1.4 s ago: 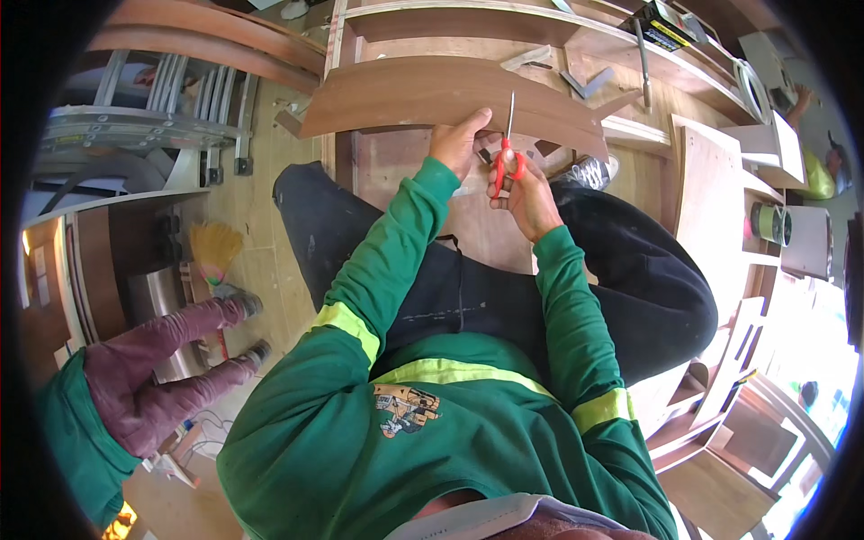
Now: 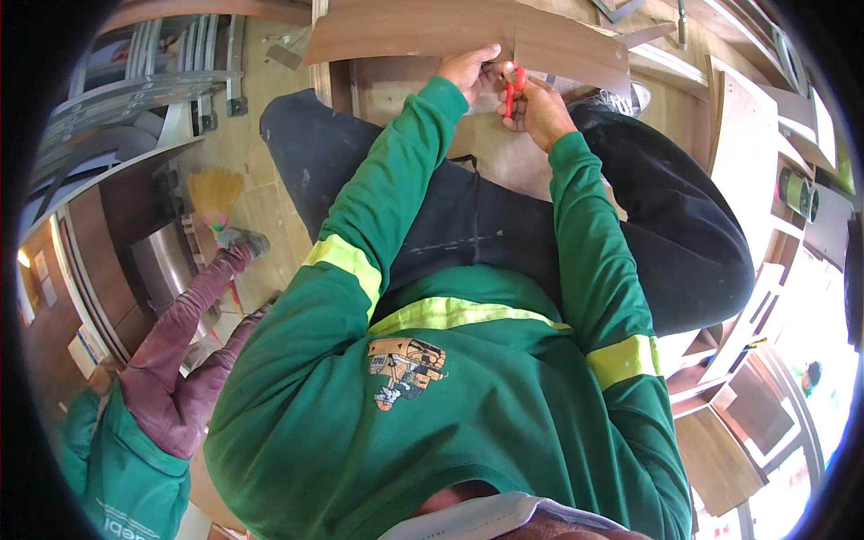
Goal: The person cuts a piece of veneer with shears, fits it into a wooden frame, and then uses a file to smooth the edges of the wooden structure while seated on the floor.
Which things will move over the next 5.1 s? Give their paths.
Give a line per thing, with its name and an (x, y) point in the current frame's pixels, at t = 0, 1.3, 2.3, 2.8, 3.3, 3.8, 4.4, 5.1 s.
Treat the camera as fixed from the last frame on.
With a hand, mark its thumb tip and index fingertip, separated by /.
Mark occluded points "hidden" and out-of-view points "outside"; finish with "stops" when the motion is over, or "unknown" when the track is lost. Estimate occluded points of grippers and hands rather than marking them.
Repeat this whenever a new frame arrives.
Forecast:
red-handled shears: (514, 84) (516, 79) (522, 75) (520, 75) (518, 76) (520, 81) (536, 81) (532, 68)
left hand: (498, 46)/(499, 49) (492, 41)/(491, 45) (502, 38)/(502, 39) (497, 39)/(497, 41) (494, 41)/(493, 45) (472, 30)/(487, 39) (484, 59)/(508, 21) (485, 49)/(511, 29)
right hand: (509, 70)/(507, 86) (506, 64)/(506, 78) (507, 61)/(511, 86) (506, 66)/(508, 84) (497, 63)/(506, 82) (496, 63)/(508, 80) (514, 58)/(524, 79) (514, 60)/(519, 76)

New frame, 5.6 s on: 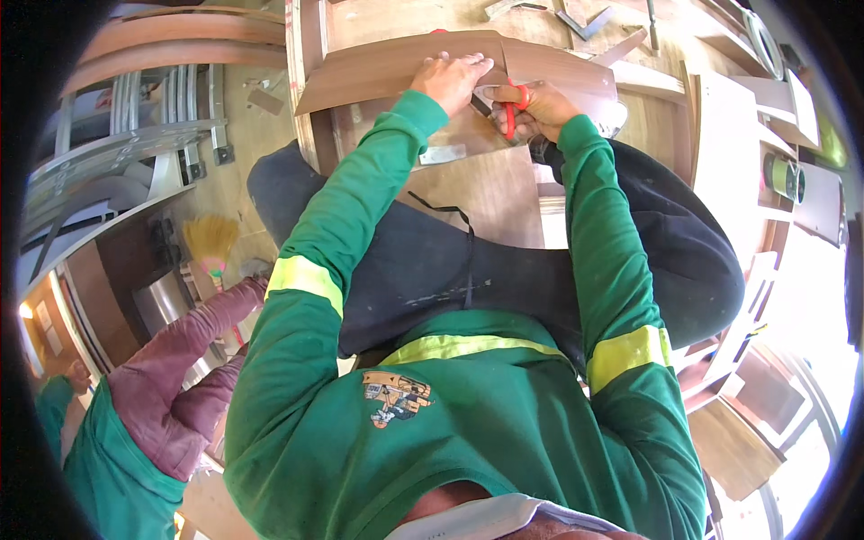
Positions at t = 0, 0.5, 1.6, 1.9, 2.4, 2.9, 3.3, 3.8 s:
red-handled shears: (513, 105) (510, 104) (507, 109) (500, 107) (507, 106) (510, 105) (514, 76) (529, 92)
right hand: (493, 93)/(498, 105) (484, 93)/(493, 106) (482, 97)/(490, 105) (477, 97)/(484, 102) (493, 82)/(491, 90) (496, 84)/(492, 86) (495, 82)/(496, 82) (513, 93)/(511, 103)

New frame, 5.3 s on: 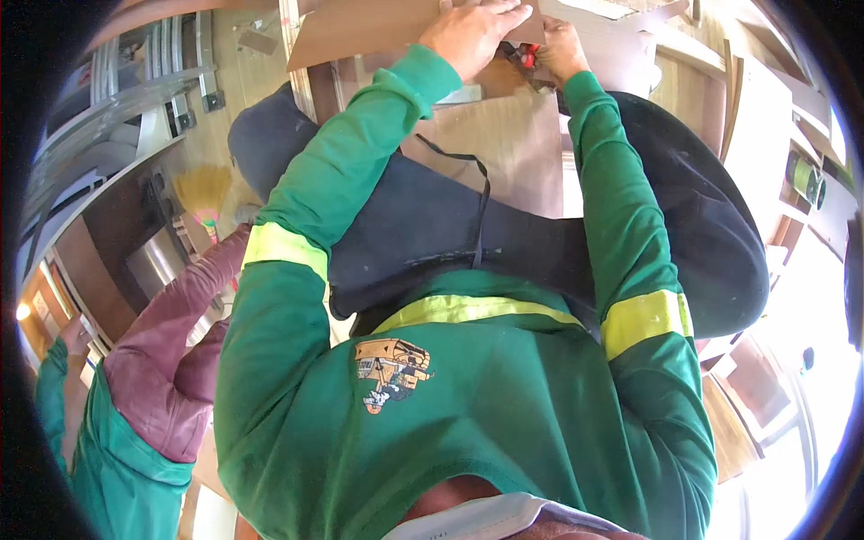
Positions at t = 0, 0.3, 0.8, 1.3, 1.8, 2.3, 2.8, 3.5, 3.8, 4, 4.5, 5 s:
red-handled shears: (531, 54) (634, 42) hidden hidden hidden hidden hidden hidden hidden hidden hidden hidden
large brown veneer sheet with dark backing: (402, 22) (408, 8) hidden hidden hidden hidden outside hidden hidden hidden outside outside
small brown veneer offcut: (610, 51) (591, 50) stops
right hand: (515, 23)/(516, 29) (611, 33)/(629, 41) (681, 240)/(682, 234) (625, 231)/(626, 229) (601, 228)/(603, 227) (601, 236)/(602, 236) (615, 225)/(618, 227) unknown

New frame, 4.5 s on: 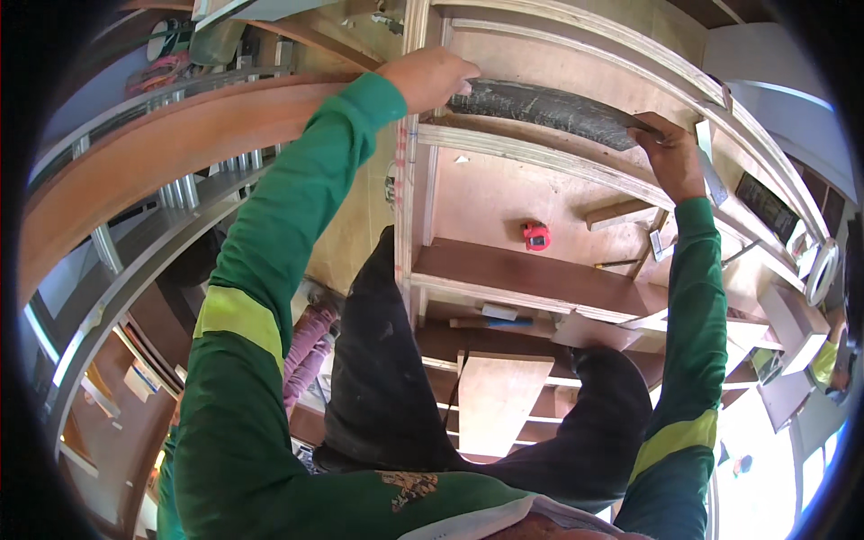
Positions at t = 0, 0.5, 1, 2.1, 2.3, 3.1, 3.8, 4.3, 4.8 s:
large brown veneer sheet with dark backing: (551, 108) (545, 114) (538, 126) (532, 136) (524, 137) (528, 141) (527, 141) (506, 140) (528, 141)
left hand: (466, 88)/(472, 79) (469, 96)/(475, 87) (463, 104)/(473, 98) (454, 133)/(469, 126) (460, 138)/(475, 128) (544, 180)/(533, 145) (515, 159)/(505, 143) (380, 97)/(386, 90) (402, 105)/(420, 102)
right hand: (636, 132)/(634, 123) (627, 139)/(621, 131) (618, 144)/(610, 135) (616, 161)/(606, 150) (606, 165)/(598, 149) (587, 167)/(589, 158) (585, 166)/(588, 157) (527, 170)/(540, 151) (450, 163)/(472, 137)

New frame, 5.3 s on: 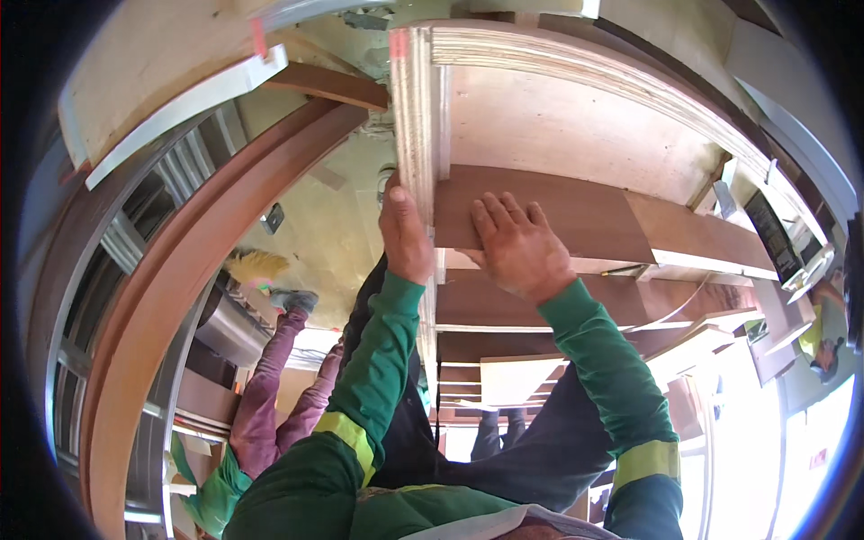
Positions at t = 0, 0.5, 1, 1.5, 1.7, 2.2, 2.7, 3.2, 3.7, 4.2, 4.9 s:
large brown veneer sheet with dark backing: (551, 212) (546, 218) (549, 218) (555, 213) (556, 211) (553, 209) (530, 192) (548, 185) (549, 185) (524, 179) (515, 165)
left hand: (397, 191)/(413, 162) (390, 193)/(412, 174) (384, 191)/(418, 164) (384, 186)/(415, 164) (390, 185)/(419, 162) (386, 179)/(420, 161) (373, 176)/(411, 172) (388, 164)/(433, 160) (389, 171)/(420, 173) (381, 165)/(410, 163) (532, 159)/(514, 132)
right hand: (471, 251)/(482, 204) (474, 257)/(483, 206) (459, 241)/(480, 194) (454, 211)/(460, 179) (452, 213)/(462, 187) (447, 218)/(449, 211) (517, 207)/(504, 191) (441, 167)/(454, 153) (490, 192)/(499, 178) (536, 180)/(543, 164) (500, 173)/(498, 162)

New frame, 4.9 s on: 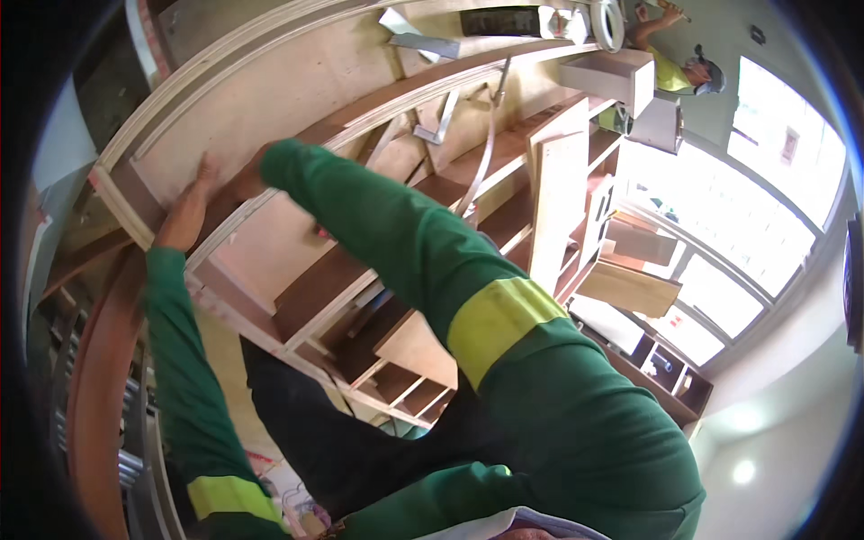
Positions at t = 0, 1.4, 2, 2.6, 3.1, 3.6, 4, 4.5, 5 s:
large brown veneer sheet with dark backing: (243, 182) (215, 172) (271, 189) stops
small brown veneer offcut: hidden (444, 245) (444, 245) (444, 245) (453, 242) (488, 324) (294, 472) hidden hidden
long thin veneer strip: (482, 169) (482, 169) (482, 169) (482, 169) (482, 169) (503, 202) (427, 230) (348, 193) (345, 179)
left hand: (209, 163)/(213, 162) (174, 201)/(173, 202) (386, 306)/(367, 288) (387, 280)/(370, 264) (413, 262)/(404, 242) (423, 320)/(412, 307) (284, 466)/(269, 476) (297, 388)/(277, 391) (344, 385)/(329, 390)
right hand: (227, 194)/(233, 192) (562, 263)/(561, 218) (581, 272)/(582, 244) (568, 223)/(573, 194) (588, 238)/(590, 203) (586, 232)/(589, 208) (567, 221)/(561, 196) (399, 166)/(397, 142) (407, 149)/(406, 131)

